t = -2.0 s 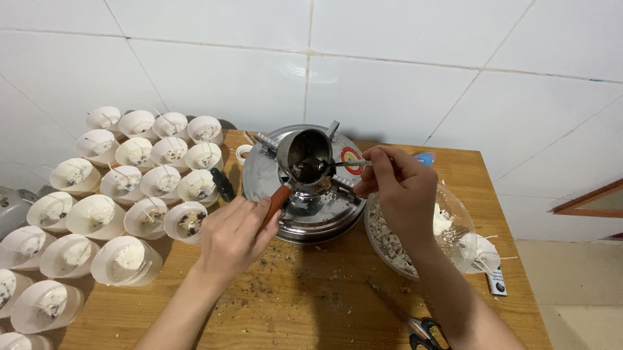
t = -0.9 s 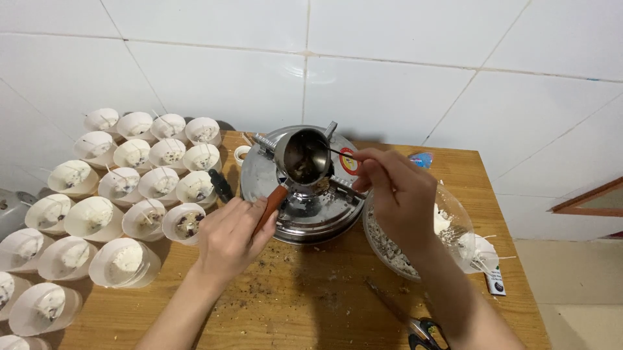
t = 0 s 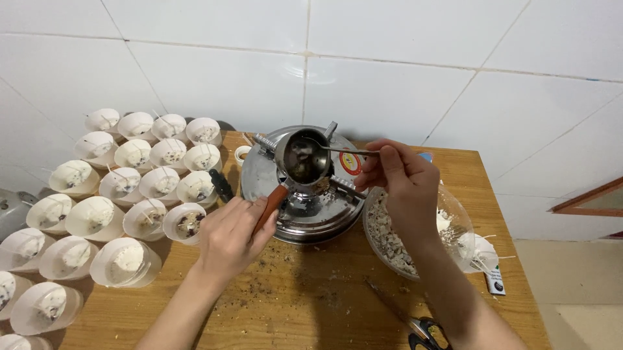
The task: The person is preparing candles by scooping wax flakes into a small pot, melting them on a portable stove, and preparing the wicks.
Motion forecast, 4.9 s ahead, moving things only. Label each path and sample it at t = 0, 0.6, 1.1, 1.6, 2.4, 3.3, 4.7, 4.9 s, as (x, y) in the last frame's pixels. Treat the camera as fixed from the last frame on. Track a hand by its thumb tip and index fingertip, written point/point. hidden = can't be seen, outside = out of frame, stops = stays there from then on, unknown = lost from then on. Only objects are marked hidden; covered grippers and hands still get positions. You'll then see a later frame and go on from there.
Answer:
metal spoon: (341, 150) (329, 170) (345, 158) (335, 167) (331, 168) (333, 168) stops
right hand: (387, 148)/(366, 148) (369, 161)/(354, 163) (365, 163)/(353, 159) (362, 155)/(350, 160) (371, 160)/(356, 163) (359, 170)/(349, 167) (380, 152)/(364, 161) (378, 151)/(364, 157)

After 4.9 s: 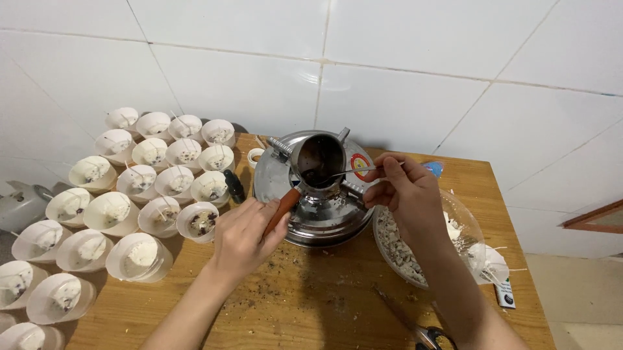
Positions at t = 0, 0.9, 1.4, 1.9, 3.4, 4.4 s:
metal spoon: (349, 172) (347, 175) (349, 162) (342, 168) (353, 154) (347, 164)
right hand: (390, 158)/(376, 164) (385, 167)/(372, 169) (379, 173)/(365, 169) (387, 163)/(372, 163) (390, 165)/(375, 158) (375, 173)/(363, 168)

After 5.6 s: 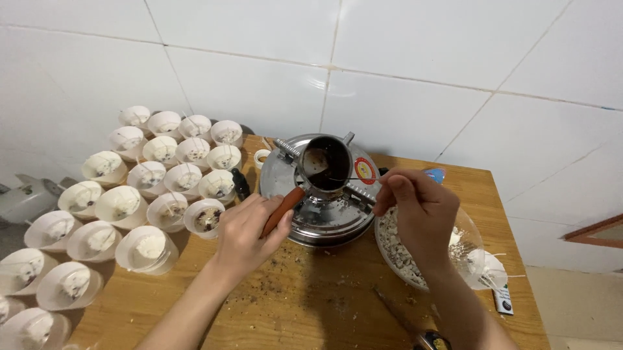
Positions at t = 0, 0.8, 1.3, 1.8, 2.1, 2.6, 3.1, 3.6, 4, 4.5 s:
small steel pot with wooden handle: (324, 166) (311, 290) (308, 294) (307, 290) (284, 273) (294, 282) (273, 287) (269, 290) (267, 285) (268, 282)
metal spoon: (354, 179) (309, 300) (290, 296) (282, 304) (265, 294) (284, 301) (250, 335) outside outside outside
left hand: (290, 211)/(285, 206) (265, 345)/(259, 334) (270, 343)/(264, 336) (268, 340)/(263, 332) (249, 332)/(242, 324) (259, 334)/(253, 328) (244, 345)/(237, 342) outside (241, 345)/(233, 343) (250, 346)/(243, 344)
right hand: (397, 176)/(382, 183) (332, 264)/(340, 271) (321, 264)/(319, 272) (316, 272)/(313, 282) (324, 257)/(319, 265) (318, 259)/(315, 264) (310, 319)/(298, 302) (317, 325)/(311, 294) (328, 322)/(324, 291) (295, 337)/(268, 328)

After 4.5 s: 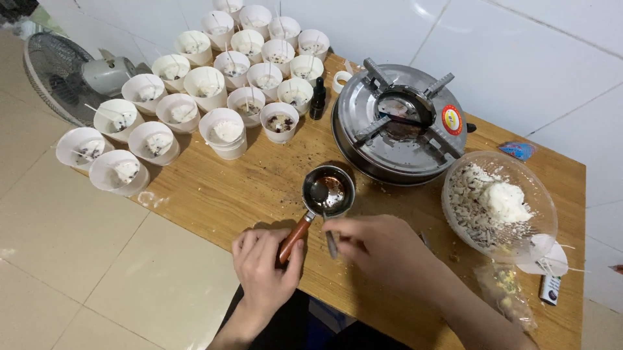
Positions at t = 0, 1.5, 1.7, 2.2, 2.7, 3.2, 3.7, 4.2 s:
small steel pot with wooden handle: (327, 192) (363, 208) (363, 207) (362, 212) stops
metal spoon: (326, 222) (385, 184) (389, 182) (389, 178) (395, 182) (407, 187) (403, 191) (398, 196)
left hand: (299, 239)/(293, 236) (313, 236)/(313, 228) (315, 234)/(311, 232) (315, 239)/(313, 228) (315, 240)/(314, 231) stops
right hand: (346, 243)/(321, 229) (407, 225)/(396, 220) (406, 235)/(399, 231) (416, 235)/(404, 234) (415, 239)/(404, 235) (414, 239)/(403, 237) (410, 247)/(399, 242) (406, 245)/(394, 243)

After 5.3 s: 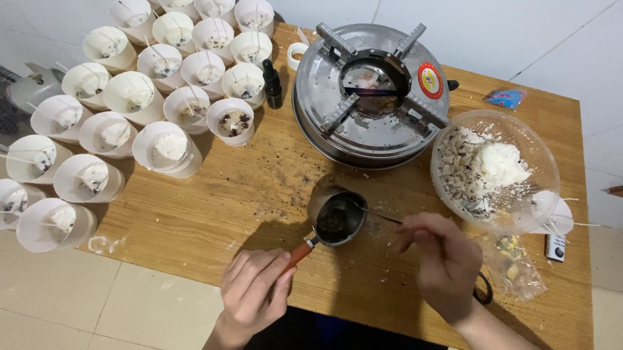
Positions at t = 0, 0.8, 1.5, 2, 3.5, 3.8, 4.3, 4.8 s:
metal spoon: (375, 214) (365, 209) (357, 213) (369, 210) (365, 210) (370, 210) (356, 215) (370, 212)
right hand: (422, 227)/(404, 226) (412, 214)/(397, 213) (397, 207)/(383, 208) (416, 230)/(398, 228) (412, 210)/(397, 212) (413, 226)/(397, 226) (402, 213)/(387, 213) (411, 226)/(395, 232)

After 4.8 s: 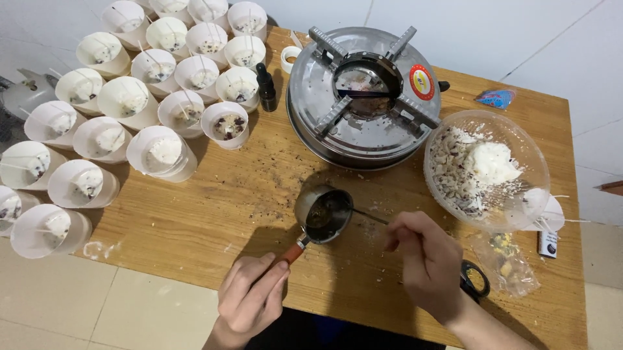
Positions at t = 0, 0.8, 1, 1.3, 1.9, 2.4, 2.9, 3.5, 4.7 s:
small steel pot with wooden handle: (324, 215) (325, 215) (325, 215) (327, 212) (319, 213) (319, 212) (314, 213) (314, 201) (314, 201)
metal spoon: (364, 213) (365, 212) (365, 220) (361, 212) (355, 227) (345, 237) (334, 237) (328, 239) (328, 239)
left hand: (284, 268)/(283, 262) (284, 268)/(283, 262) (284, 269)/(282, 262) (283, 264)/(281, 255) (286, 266)/(277, 251) (293, 272)/(276, 250) (283, 273)/(273, 259) (302, 271)/(274, 245) (161, 176)/(167, 173)
right hand: (404, 227)/(389, 233) (407, 229)/(390, 230) (400, 223)/(385, 228) (392, 217)/(380, 221) (367, 254)/(364, 247) (364, 260)/(361, 256) (352, 266)/(344, 256) (355, 266)/(345, 234) (377, 242)/(361, 232)

